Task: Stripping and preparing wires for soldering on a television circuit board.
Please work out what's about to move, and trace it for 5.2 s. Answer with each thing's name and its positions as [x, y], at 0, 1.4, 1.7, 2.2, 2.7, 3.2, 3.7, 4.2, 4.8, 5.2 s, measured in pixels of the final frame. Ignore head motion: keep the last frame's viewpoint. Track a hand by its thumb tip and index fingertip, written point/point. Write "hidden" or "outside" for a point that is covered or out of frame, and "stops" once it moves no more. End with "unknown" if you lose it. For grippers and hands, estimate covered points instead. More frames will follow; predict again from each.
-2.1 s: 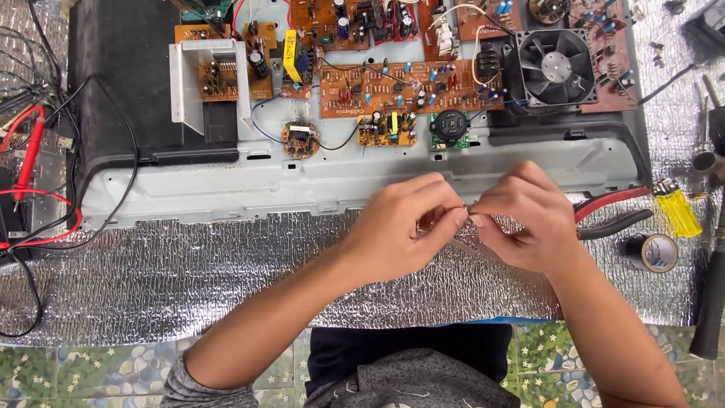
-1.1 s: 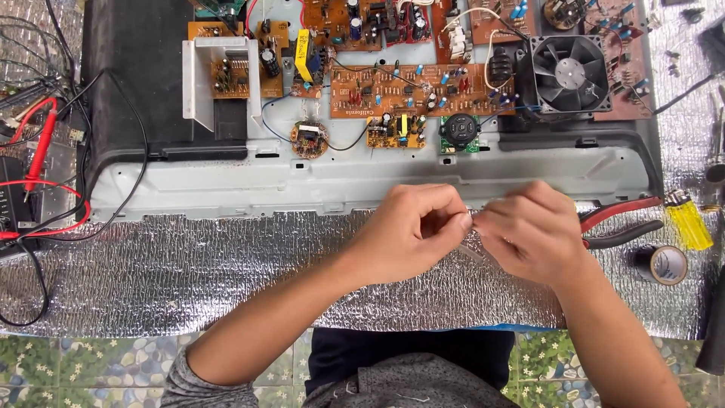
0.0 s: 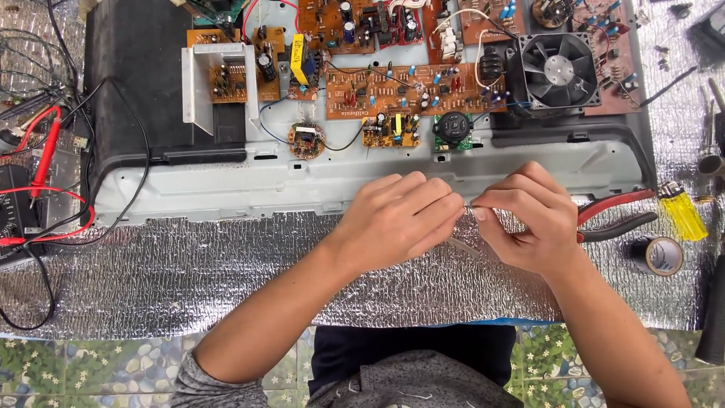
short thin wire piece: [468, 206] [474, 206] [470, 215] [469, 217] [465, 220] [468, 232] [468, 224] [471, 217] stops
left hand: [459, 208]/[454, 209] [460, 212]/[460, 221] [458, 213]/[457, 224] [455, 217]/[451, 229] [455, 220]/[446, 231] [457, 229]/[448, 240] [453, 221]/[443, 233] [465, 221]/[450, 229] [462, 216]/[449, 228] [462, 212]/[448, 227]
right hand: [479, 197]/[477, 211] [492, 212]/[485, 204] [475, 210]/[474, 214] [478, 210]/[473, 208] [479, 211]/[472, 218] [485, 219]/[476, 238] [475, 217]/[471, 226] [473, 218]/[476, 223] [478, 209]/[475, 218] [475, 208]/[472, 211]

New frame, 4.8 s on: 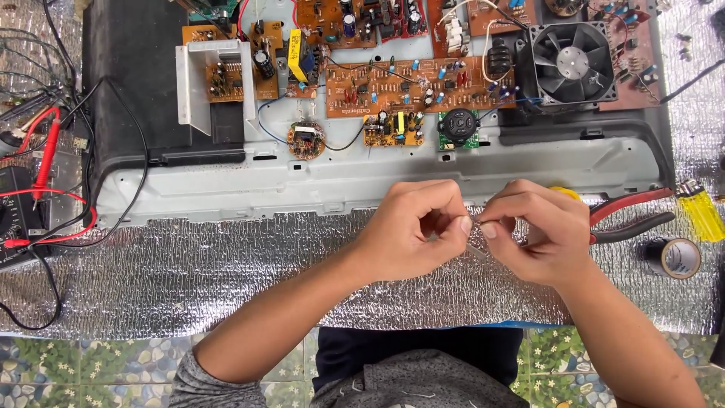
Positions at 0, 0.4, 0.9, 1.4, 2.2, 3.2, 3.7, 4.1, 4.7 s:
short thin wire piece: [475, 222] [472, 221] [481, 213] [482, 223] [688, 159] outside [636, 86] [634, 88] [633, 91]
left hand: [465, 221]/[451, 234] [464, 217]/[450, 233] [472, 213]/[479, 216] [476, 221]/[467, 242] [484, 222]/[502, 216] [489, 236]/[502, 233] [482, 231]/[496, 223] [477, 234]/[493, 227] [477, 235]/[492, 229]
right hand: [482, 212]/[479, 222] [479, 211]/[476, 215] [490, 205]/[489, 213] [492, 222]/[486, 229] [719, 159]/[686, 160] outside [661, 82]/[658, 88] [638, 86]/[643, 99] [632, 95]/[631, 101]

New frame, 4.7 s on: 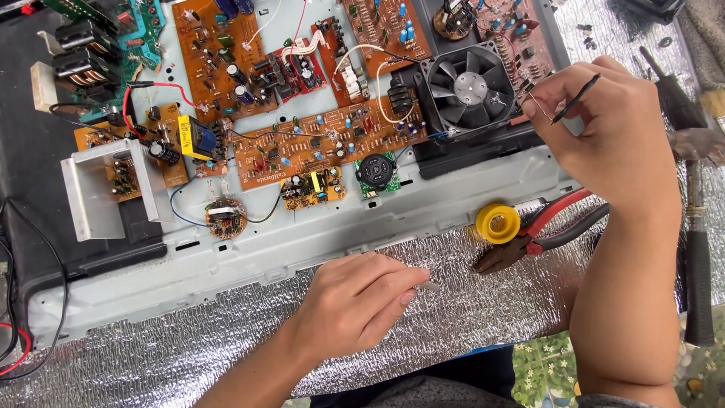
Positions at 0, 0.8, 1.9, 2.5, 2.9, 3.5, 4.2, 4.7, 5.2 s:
short thin wire piece: [536, 102] [533, 97] [528, 91] [534, 99] [545, 85] [544, 86] [618, 60] [692, 34] [578, 120]
right hand: [537, 105]/[536, 113] [537, 82]/[537, 102] [528, 90]/[531, 102] [543, 83]/[538, 101] [556, 76]/[560, 94] [557, 81]/[562, 97] [625, 51]/[622, 58] outside/[689, 46] outside/[711, 36]

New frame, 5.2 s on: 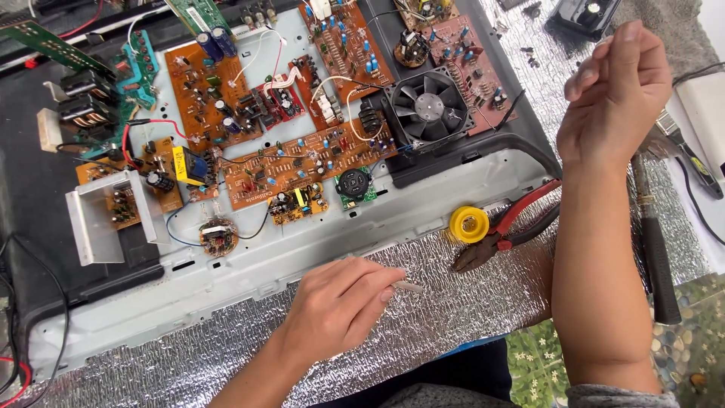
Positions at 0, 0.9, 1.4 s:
short thin wire piece: [515, 124] [369, 257] [355, 257]
left hand: [390, 289]/[400, 278] [366, 277]/[365, 259] [349, 261]/[351, 257]
right hand: [630, 26]/[617, 51] [386, 242]/[373, 265] [366, 260]/[367, 246]

